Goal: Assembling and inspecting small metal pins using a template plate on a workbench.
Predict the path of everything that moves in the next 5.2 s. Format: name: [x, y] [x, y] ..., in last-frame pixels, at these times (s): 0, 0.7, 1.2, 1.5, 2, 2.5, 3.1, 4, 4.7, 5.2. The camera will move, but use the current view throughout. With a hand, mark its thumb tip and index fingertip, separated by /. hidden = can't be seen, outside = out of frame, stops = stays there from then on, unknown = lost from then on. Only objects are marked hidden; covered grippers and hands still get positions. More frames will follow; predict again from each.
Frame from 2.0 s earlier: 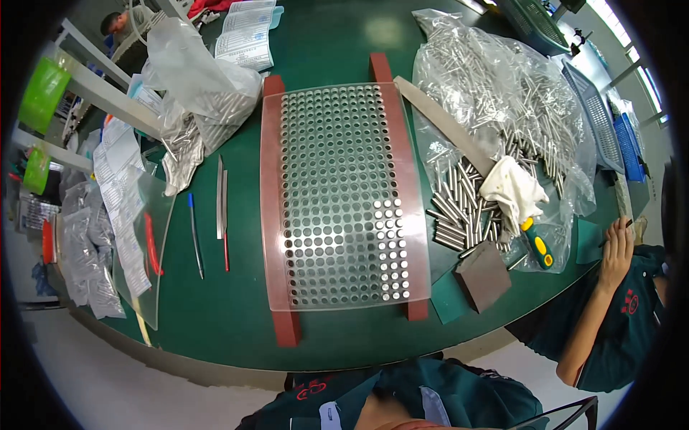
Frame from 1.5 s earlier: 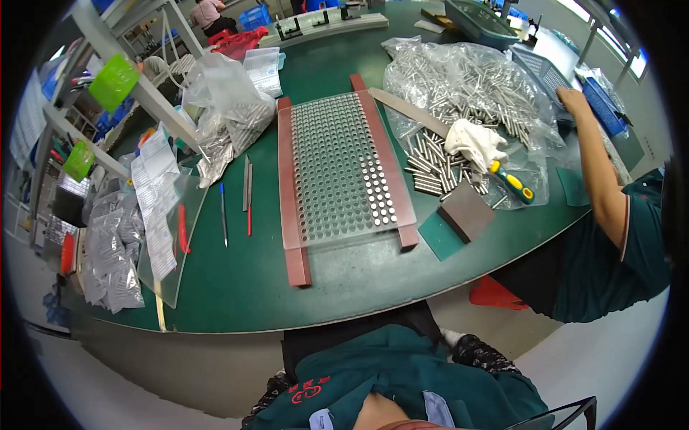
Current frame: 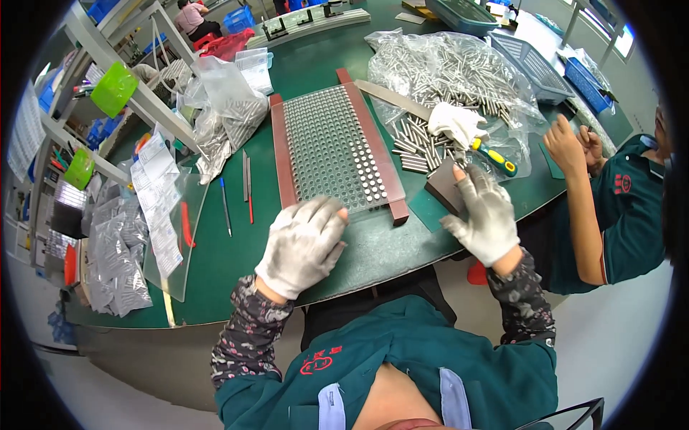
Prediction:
brown sanding block: [446, 184] [372, 137] [357, 132] [385, 105] [391, 102] [396, 111] [433, 148] [442, 163] stops
left hand: [344, 242]/[343, 212] [356, 246]/[358, 201] [355, 248]/[355, 202] unknown
right hand: [444, 219]/[461, 172] [387, 161]/[376, 133] [373, 154]/[359, 132] [393, 127]/[384, 105] [394, 131]/[383, 111] [401, 132]/[394, 110] [433, 171]/[433, 144] [395, 179]/[393, 157] [397, 177]/[395, 161] [399, 187]/[398, 174]

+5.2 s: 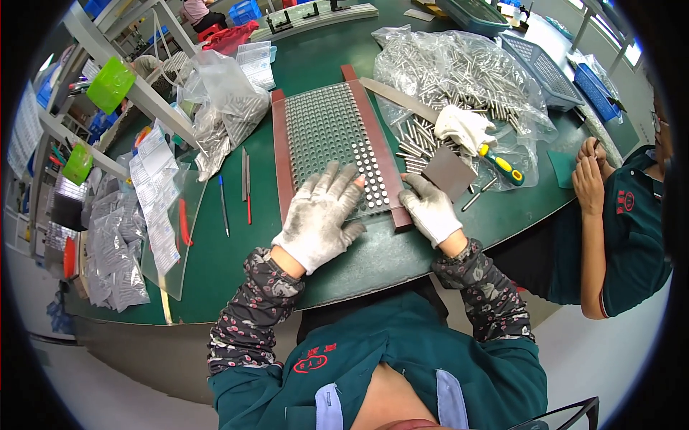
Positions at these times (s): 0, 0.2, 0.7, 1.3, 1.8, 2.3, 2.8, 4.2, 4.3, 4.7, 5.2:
clear perforated template plate: [334, 152] [334, 152] [334, 152] [334, 152] [334, 152] [334, 152] [332, 153] [325, 145] stops
left hand: [358, 226]/[360, 179] [367, 236]/[370, 186] [356, 219]/[356, 179] [346, 214]/[355, 182] [347, 211]/[353, 181] [367, 257]/[368, 239] [374, 229]/[356, 199] [384, 199]/[346, 162] [378, 199]/[354, 172] [372, 195]/[357, 180] [372, 192]/[368, 178]
right hand: [404, 193]/[404, 179] [404, 195]/[404, 182] [403, 196]/[403, 182] [409, 219]/[411, 198] [392, 243]/[391, 232] [413, 197]/[418, 186] [395, 184]/[394, 173] [397, 168]/[393, 162] [396, 164]/[392, 158] [394, 154]/[389, 151] [396, 159]/[390, 154]

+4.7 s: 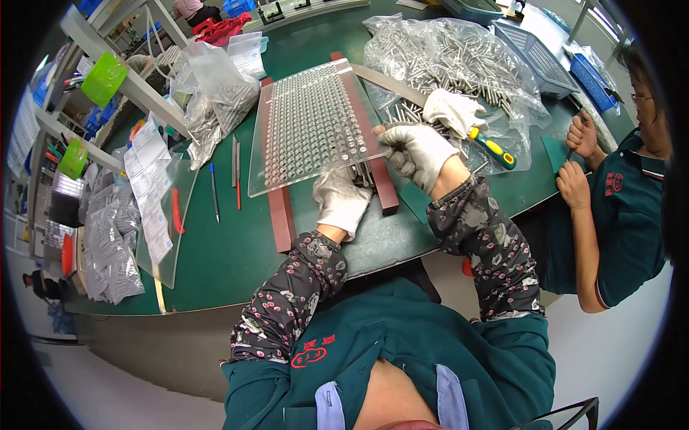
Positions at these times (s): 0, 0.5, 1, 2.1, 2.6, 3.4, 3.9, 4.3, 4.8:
handful of metal pins: [355, 170] [350, 168] hidden [330, 201] [267, 238] [274, 205] [246, 195] hidden hidden
few metal pins: hidden hidden hidden hidden [339, 212] [289, 203] [261, 185] [264, 186] [260, 190]
left hand: [363, 180]/[348, 165] [363, 177]/[358, 163] [347, 214]/[347, 200] [333, 206]/[326, 191] [250, 201]/[262, 198] [265, 194]/[277, 193] [245, 189]/[249, 186] [255, 192]/[259, 192] [253, 195]/[250, 187]
right hand: [382, 136]/[376, 134] [384, 141]/[378, 137] [386, 152]/[384, 147] [352, 230]/[351, 215] [345, 220]/[356, 211] [300, 207]/[304, 196] [258, 196]/[258, 185] [263, 193]/[262, 180] [258, 204]/[252, 188]

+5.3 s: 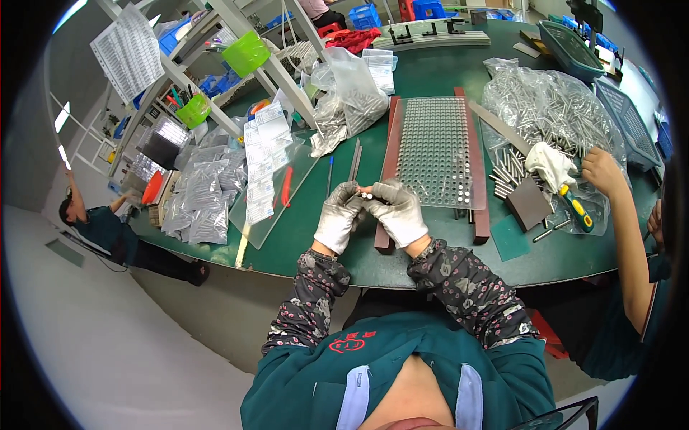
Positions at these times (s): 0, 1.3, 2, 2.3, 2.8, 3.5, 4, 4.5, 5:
handful of metal pins: hidden [355, 198] hidden hidden hidden hidden hidden [338, 208] [355, 212]
few metal pins: [367, 196] [375, 194] [370, 199] [370, 198] [369, 197] [371, 196] [371, 198] [374, 213] [377, 194]
left hand: [360, 194]/[360, 189] [361, 199]/[361, 195] [361, 206]/[360, 190] [361, 204]/[358, 191] [362, 202]/[361, 190] [363, 202]/[361, 191] [363, 206]/[360, 194] [336, 187]/[344, 184] [375, 203]/[385, 199]

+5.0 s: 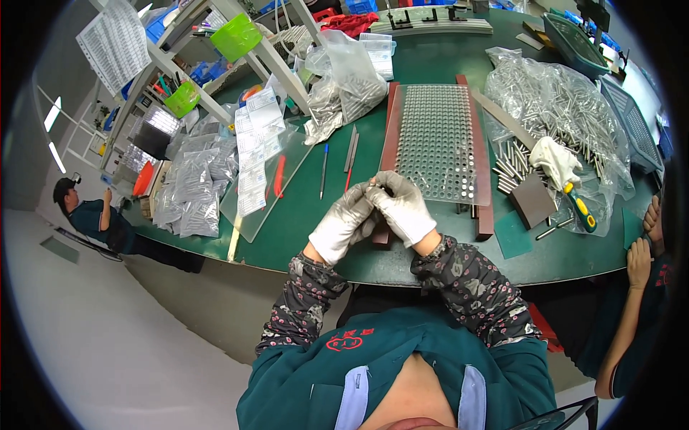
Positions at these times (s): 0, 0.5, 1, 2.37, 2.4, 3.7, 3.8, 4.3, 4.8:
large flat file with green and yellow handle: [540, 150] [540, 150] [540, 150] [544, 152] [544, 151] [392, 238] [384, 241] [351, 240] [351, 239]
loose white glove: [554, 160] [554, 160] [554, 160] [558, 167] [559, 167] [397, 273] [388, 273] [352, 255] [360, 261]
handful of metal pins: [350, 202] [372, 207] [356, 203] [336, 215] [335, 215] hidden hidden hidden hidden
few metal pins: [372, 183] [389, 173] [481, 184] hidden hidden hidden hidden hidden hidden
left hand: [372, 194]/[381, 189] [365, 209]/[378, 199] [359, 198]/[364, 226] [350, 204]/[354, 213] [351, 204]/[355, 214] [313, 192]/[313, 179] [313, 219]/[314, 208] [322, 280]/[321, 265] [341, 240]/[342, 223]
right hand: [368, 193]/[369, 184] [393, 164]/[397, 161] [484, 188]/[483, 181] [584, 212]/[590, 206] [585, 212]/[590, 203] [402, 343]/[414, 327] [389, 343]/[407, 327] [337, 323]/[354, 314] [384, 220]/[383, 198]

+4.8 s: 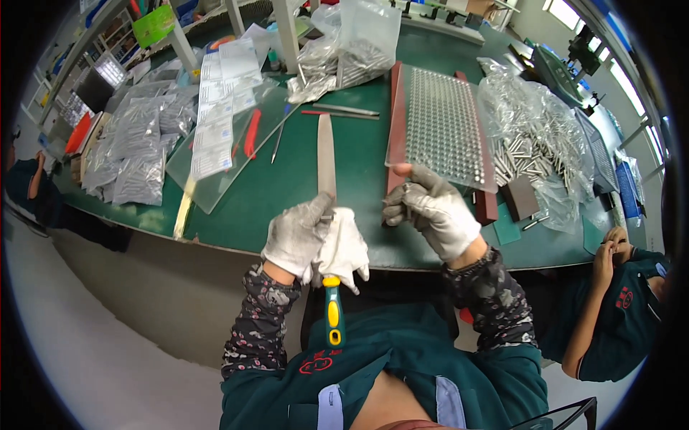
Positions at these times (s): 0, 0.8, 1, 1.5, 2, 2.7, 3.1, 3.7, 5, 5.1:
large flat file with green and yellow handle: [328, 220] [333, 219] [332, 221] [337, 221] [339, 220] [340, 220] [342, 222] [338, 219] stops
loose white glove: [342, 246] [350, 254] [349, 256] [354, 256] [355, 259] [356, 259] [359, 261] [355, 256] [344, 259] [344, 259]
handful of metal pins: hidden [345, 231] [346, 232] [353, 235] [356, 236] [355, 236] [357, 238] [351, 236] hidden hidden
left hand: [326, 220]/[330, 199] [342, 229]/[339, 217] [341, 231]/[338, 221] [345, 234]/[345, 222] [347, 235]/[344, 226] [347, 235]/[343, 227] [348, 236]/[349, 221] [345, 234]/[342, 227] [344, 200]/[337, 181] [346, 202]/[341, 182]
right hand: [404, 198]/[395, 174] [341, 178]/[342, 171] [344, 187]/[345, 179] [352, 183]/[348, 177] [351, 179]/[348, 175] [353, 171]/[352, 167] [357, 176]/[352, 173] [352, 185]/[350, 183] [339, 185]/[328, 181] [338, 186]/[328, 183]

